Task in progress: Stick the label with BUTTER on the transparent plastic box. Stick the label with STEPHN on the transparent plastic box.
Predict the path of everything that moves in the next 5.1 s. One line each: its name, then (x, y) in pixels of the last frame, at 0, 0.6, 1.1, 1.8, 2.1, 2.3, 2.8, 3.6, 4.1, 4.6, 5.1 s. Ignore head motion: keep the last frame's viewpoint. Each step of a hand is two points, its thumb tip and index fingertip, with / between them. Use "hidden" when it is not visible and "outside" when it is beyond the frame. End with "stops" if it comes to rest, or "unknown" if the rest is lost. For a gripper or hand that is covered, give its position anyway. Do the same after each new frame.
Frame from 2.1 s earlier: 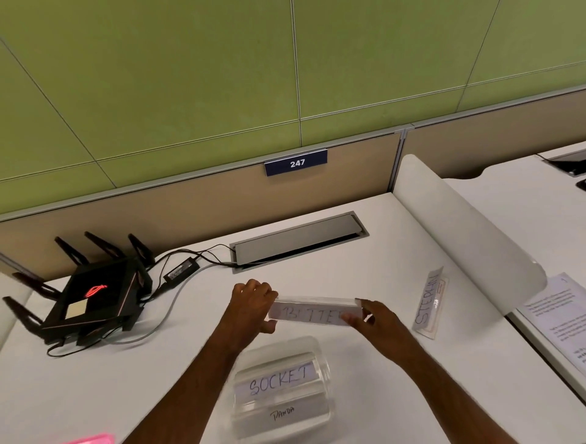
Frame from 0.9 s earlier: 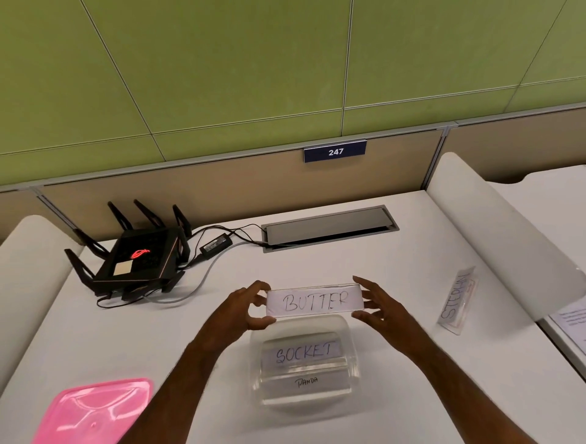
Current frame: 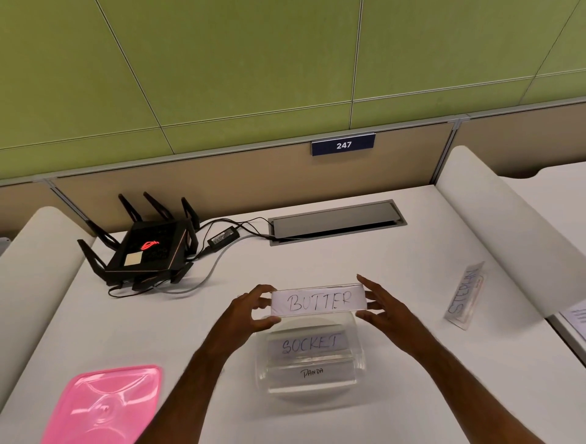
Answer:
BUTTER label: (319, 299) (307, 312) (305, 329) (309, 338) (309, 342) (308, 344) (307, 347) (286, 352) stops
left hand: (280, 320)/(274, 291) (270, 334)/(263, 307) (268, 353)/(262, 323) (273, 344)/(270, 328) (274, 338)/(266, 342) (273, 335)/(265, 342) (269, 333)/(266, 342) (353, 315)/(353, 299) (410, 321)/(408, 302) (437, 325)/(431, 313) (437, 320)/(429, 308)
right hand: (357, 313)/(358, 278) (344, 321)/(344, 292) (342, 340)/(336, 310) (343, 335)/(341, 320) (344, 327)/(339, 318) (345, 328)/(343, 323) (352, 328)/(344, 327) (405, 312)/(407, 307) (457, 308)/(464, 305) (458, 302)/(464, 303) (454, 301)/(457, 306)

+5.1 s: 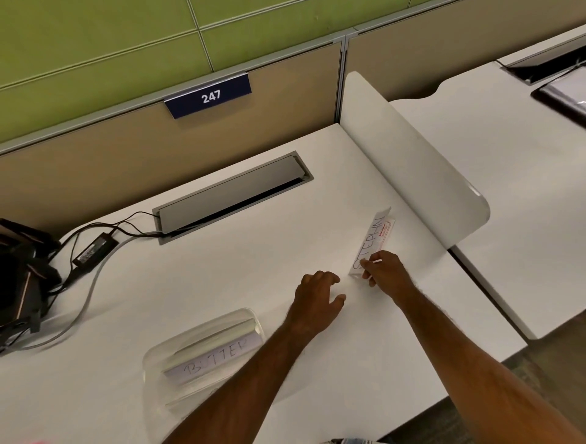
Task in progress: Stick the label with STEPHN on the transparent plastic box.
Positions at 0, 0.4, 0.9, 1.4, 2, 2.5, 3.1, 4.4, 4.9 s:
STEPHN label: (371, 243) (355, 238) (333, 243) (294, 265) (243, 301) (200, 324) (184, 334) (206, 364) (205, 366)
left hand: (343, 293)/(336, 279) (338, 282)/(311, 249) (309, 282)/(294, 256) (263, 305)/(251, 272) (196, 347)/(192, 309) (150, 370)/(146, 332) (134, 381)/(129, 343) (160, 381)/(160, 378) (147, 395)/(153, 398)
right hand: (363, 261)/(366, 265) (337, 263)/(342, 266) (309, 275)/(309, 266) (296, 298)/(294, 296) (279, 319)/(271, 267) (246, 330)/(238, 282) (231, 337)/(224, 296) (252, 346)/(246, 341) (256, 334)/(246, 334)

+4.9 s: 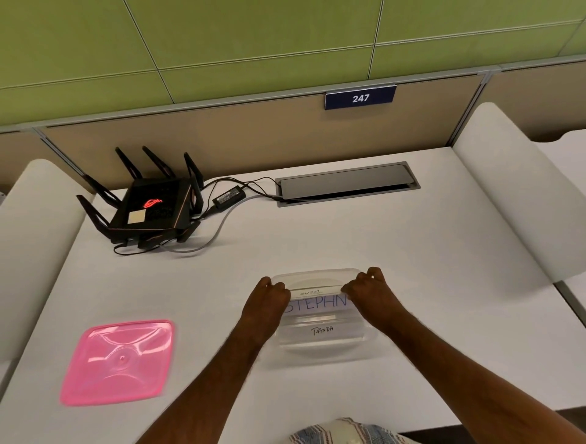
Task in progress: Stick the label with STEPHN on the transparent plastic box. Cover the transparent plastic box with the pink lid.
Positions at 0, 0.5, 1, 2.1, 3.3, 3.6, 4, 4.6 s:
pink plastic lid: (121, 361) (121, 361) (121, 361) (140, 358) (142, 345) (143, 318) (169, 281) (231, 260)
left hand: (269, 308)/(277, 311) (278, 304)/(286, 295) (231, 290)/(223, 280) (109, 346)/(92, 342) (76, 352)/(55, 359) (70, 328)/(53, 329) (82, 300)/(91, 294) (155, 271)/(156, 276)
right hand: (360, 294)/(349, 293) (337, 298)/(333, 283) (289, 280)/(293, 255) (187, 304)/(199, 287) (149, 339)/(161, 315) (152, 318)/(163, 294) (186, 278)/(196, 267) (258, 284)/(259, 261)

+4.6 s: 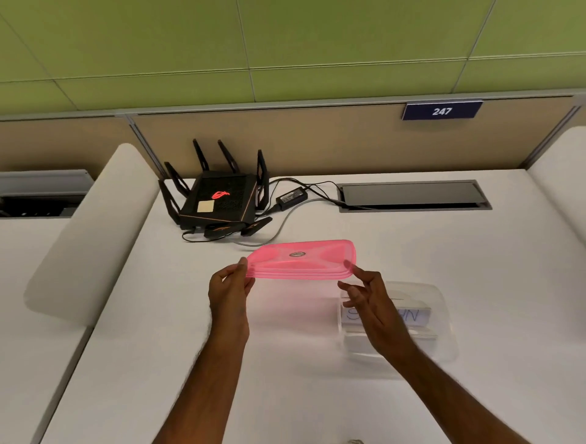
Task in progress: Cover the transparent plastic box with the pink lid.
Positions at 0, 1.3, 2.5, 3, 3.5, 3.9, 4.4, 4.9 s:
pink plastic lid: (300, 259) (411, 304) (410, 318) (412, 319) (408, 318) (408, 319) (408, 318) (409, 314)
left hand: (245, 261)/(241, 266) (343, 312)/(330, 295) (345, 305)/(340, 297) (345, 306)/(340, 296) (345, 306)/(341, 297) (346, 309)/(346, 297) (360, 291)/(342, 284) (359, 293)/(344, 284)
right hand: (352, 287)/(350, 264) (442, 311)/(451, 286) (445, 324)/(449, 306) (459, 308)/(459, 308) (426, 309)/(439, 283) (434, 312)/(441, 286) (429, 309)/(439, 282) (430, 309)/(440, 280)

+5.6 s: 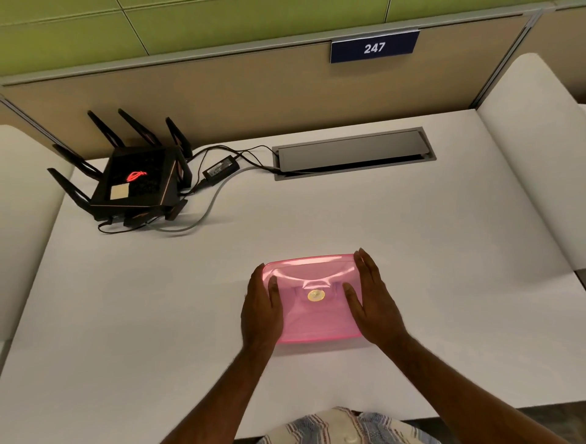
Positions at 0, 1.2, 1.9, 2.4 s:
left hand: (271, 279)/(263, 265) (270, 259)/(272, 257) (296, 304)/(270, 279) (279, 283)/(272, 267)
right hand: (349, 282)/(359, 252) (358, 242)/(350, 252) (351, 304)/(360, 277) (358, 266)/(359, 259)

